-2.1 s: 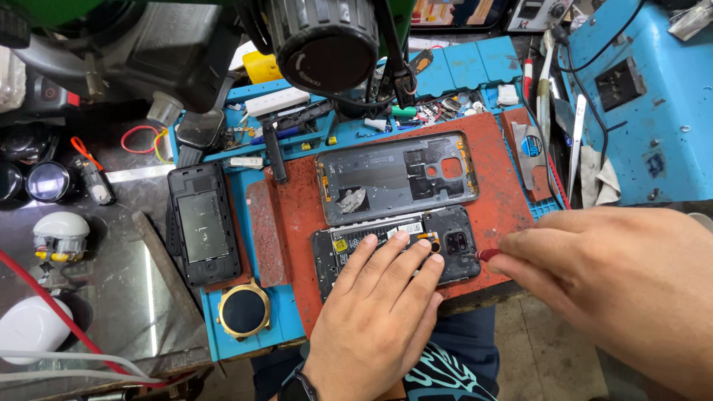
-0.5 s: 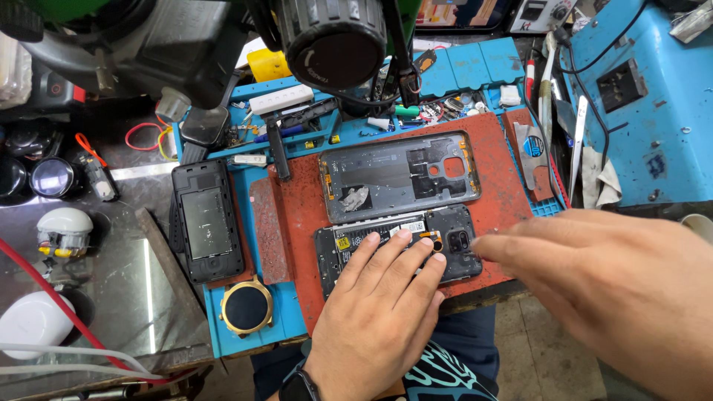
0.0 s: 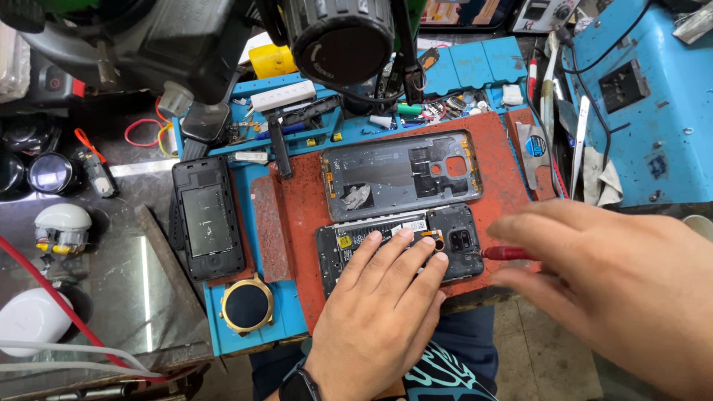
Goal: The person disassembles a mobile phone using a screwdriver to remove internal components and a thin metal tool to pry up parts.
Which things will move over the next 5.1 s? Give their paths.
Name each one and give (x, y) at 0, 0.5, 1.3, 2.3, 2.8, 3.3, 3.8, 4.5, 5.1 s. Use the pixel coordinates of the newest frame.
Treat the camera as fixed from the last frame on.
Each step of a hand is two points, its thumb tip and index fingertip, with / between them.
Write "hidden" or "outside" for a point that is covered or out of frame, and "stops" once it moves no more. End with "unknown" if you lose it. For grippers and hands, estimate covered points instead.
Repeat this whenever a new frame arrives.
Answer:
red precision screwdriver: (508, 254) (487, 255) (552, 187) (452, 20) (512, 64) (539, 249) (493, 251) (504, 249) (514, 247)
right hand: (510, 274)/(502, 239) (519, 282)/(494, 249) (547, 193)/(539, 162) (458, 36)/(450, 13) (504, 85)/(525, 88) (521, 259)/(519, 238) (498, 263)/(502, 247) (488, 266)/(501, 251) (505, 267)/(505, 236)

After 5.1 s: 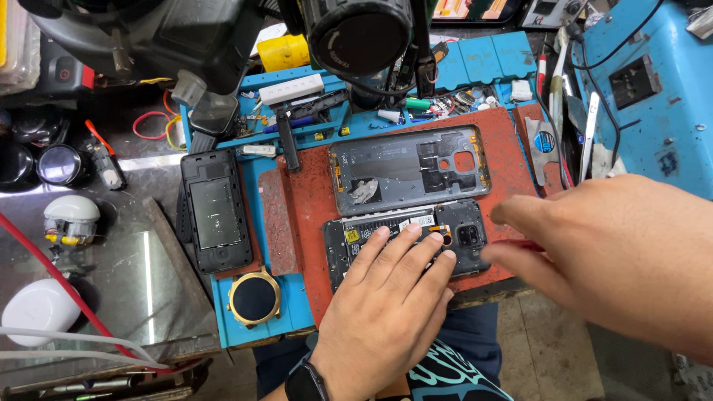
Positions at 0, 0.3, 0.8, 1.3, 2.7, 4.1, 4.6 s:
red precision screwdriver: (524, 245) (510, 249) hidden hidden (503, 255) (459, 205) (446, 209)
right hand: (514, 266)/(514, 234) (517, 268)/(514, 246) (522, 272)/(532, 259) (523, 277)/(533, 264) (524, 283)/(521, 255) (447, 227)/(450, 197) (433, 228)/(439, 206)

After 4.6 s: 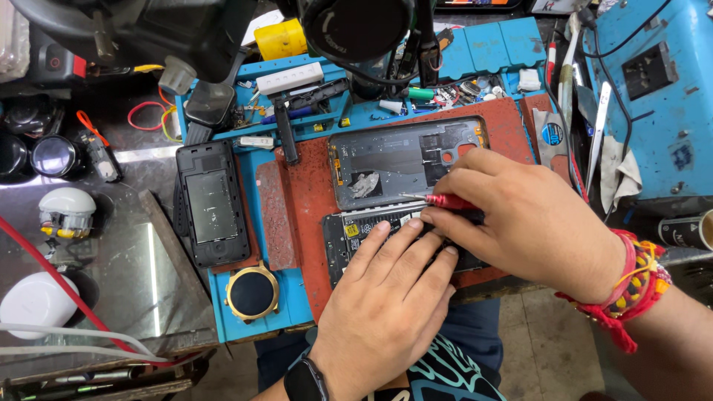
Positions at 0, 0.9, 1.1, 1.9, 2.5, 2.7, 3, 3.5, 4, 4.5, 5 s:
red precision screwdriver: (450, 202) (464, 191) (508, 185) (533, 259) (517, 259) (513, 260) (508, 260) (514, 261) (525, 265) (527, 265) (519, 262)
left hand: (449, 292)/(450, 247) (427, 290)/(452, 252) stops
right hand: (435, 221)/(442, 198) (445, 209)/(455, 187) (529, 191)/(503, 171) (560, 276)/(551, 261) (532, 278)/(528, 256) (537, 285)/(528, 256) (553, 292)/(528, 262) (545, 300)/(534, 268) (547, 296)/(533, 261) (551, 297)/(536, 260) (552, 291)/(528, 252)

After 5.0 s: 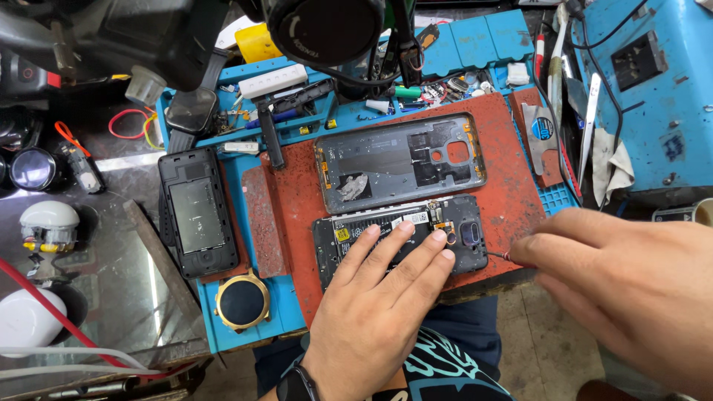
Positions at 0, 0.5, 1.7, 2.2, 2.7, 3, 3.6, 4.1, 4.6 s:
red precision screwdriver: (509, 257) (522, 262) (510, 238) (539, 221) (468, 172) (529, 176) (571, 250) (569, 269) (553, 276)
black motherboard cover with camera window: (463, 233) (463, 233) (464, 235) (481, 215) (438, 168) (425, 155) stops
left hand: (418, 291)/(446, 252) (418, 294)/(445, 252) (427, 294)/(447, 252) (437, 289)/(443, 240) (429, 290)/(425, 242) (426, 290)/(425, 247) (418, 305)/(427, 286) (357, 321)/(354, 308) (349, 331)/(350, 311)
right hand: (543, 285)/(518, 247) (542, 287)/(523, 253) (470, 284)/(476, 179) (475, 266)/(480, 166) (428, 208)/(435, 130) (478, 198)/(488, 142) (542, 263)/(510, 220) (555, 269)/(524, 221) (541, 284)/(509, 225)

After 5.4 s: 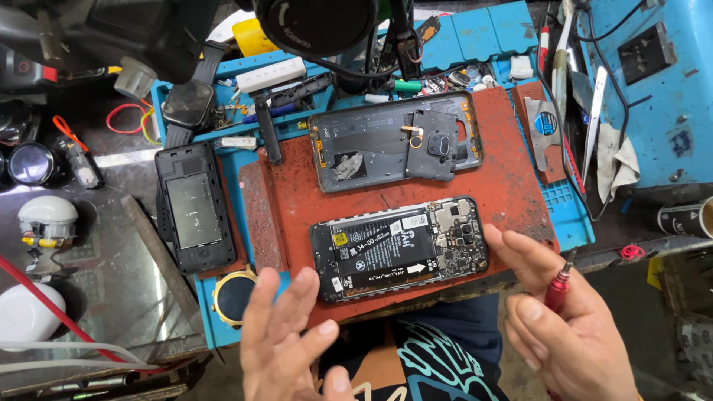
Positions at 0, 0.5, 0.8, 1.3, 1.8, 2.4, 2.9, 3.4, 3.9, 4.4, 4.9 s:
red precision screwdriver: (557, 292) (503, 307) (489, 314) (501, 292) (502, 289) (502, 285) (501, 283) (493, 288) (499, 274) stops
left hand: (334, 351)/(328, 320) (309, 338)/(312, 313) (307, 334)/(312, 316) (309, 334)/(314, 318) (311, 332)/(316, 316) (311, 330)/(318, 315) (313, 326)/(320, 313) stops
right hand: (529, 301)/(517, 237) (485, 325)/(455, 256) (463, 333)/(449, 255) (500, 311)/(446, 247) (506, 306)/(444, 246) (503, 304)/(446, 244) (497, 291)/(450, 236) (474, 302)/(444, 235) (486, 288)/(441, 232) (512, 273)/(444, 230) (516, 269)/(442, 230)

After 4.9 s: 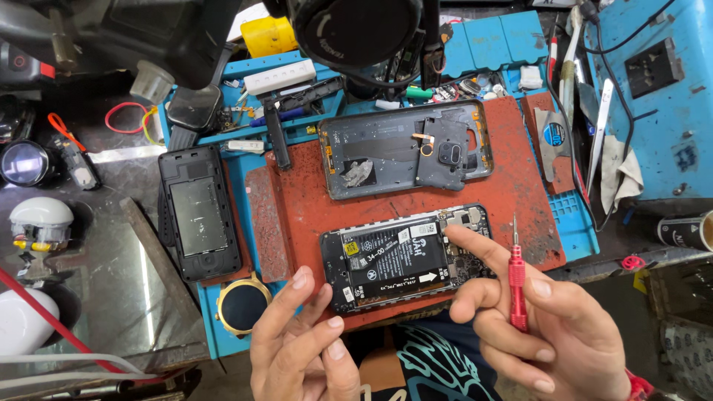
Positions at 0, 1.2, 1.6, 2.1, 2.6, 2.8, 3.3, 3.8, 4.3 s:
red precision screwdriver: (517, 281) (521, 340) (524, 339) (520, 322) (515, 326) (507, 329) (449, 354) (450, 338) (437, 343)
left hand: (329, 331)/(337, 320) (335, 331)/(341, 323) (335, 332)/(342, 323) (336, 332)/(341, 321) (368, 351)/(366, 340) (400, 339)/(405, 318) (404, 324)/(390, 315) (396, 322)/(385, 312) (389, 314)/(375, 294)
right hand: (533, 277)/(454, 235) (505, 356)/(465, 279) (517, 357)/(467, 286) (529, 339)/(460, 287) (501, 352)/(466, 286) (506, 356)/(456, 297) (470, 369)/(446, 323) (454, 342)/(461, 327) (468, 370)/(447, 347)

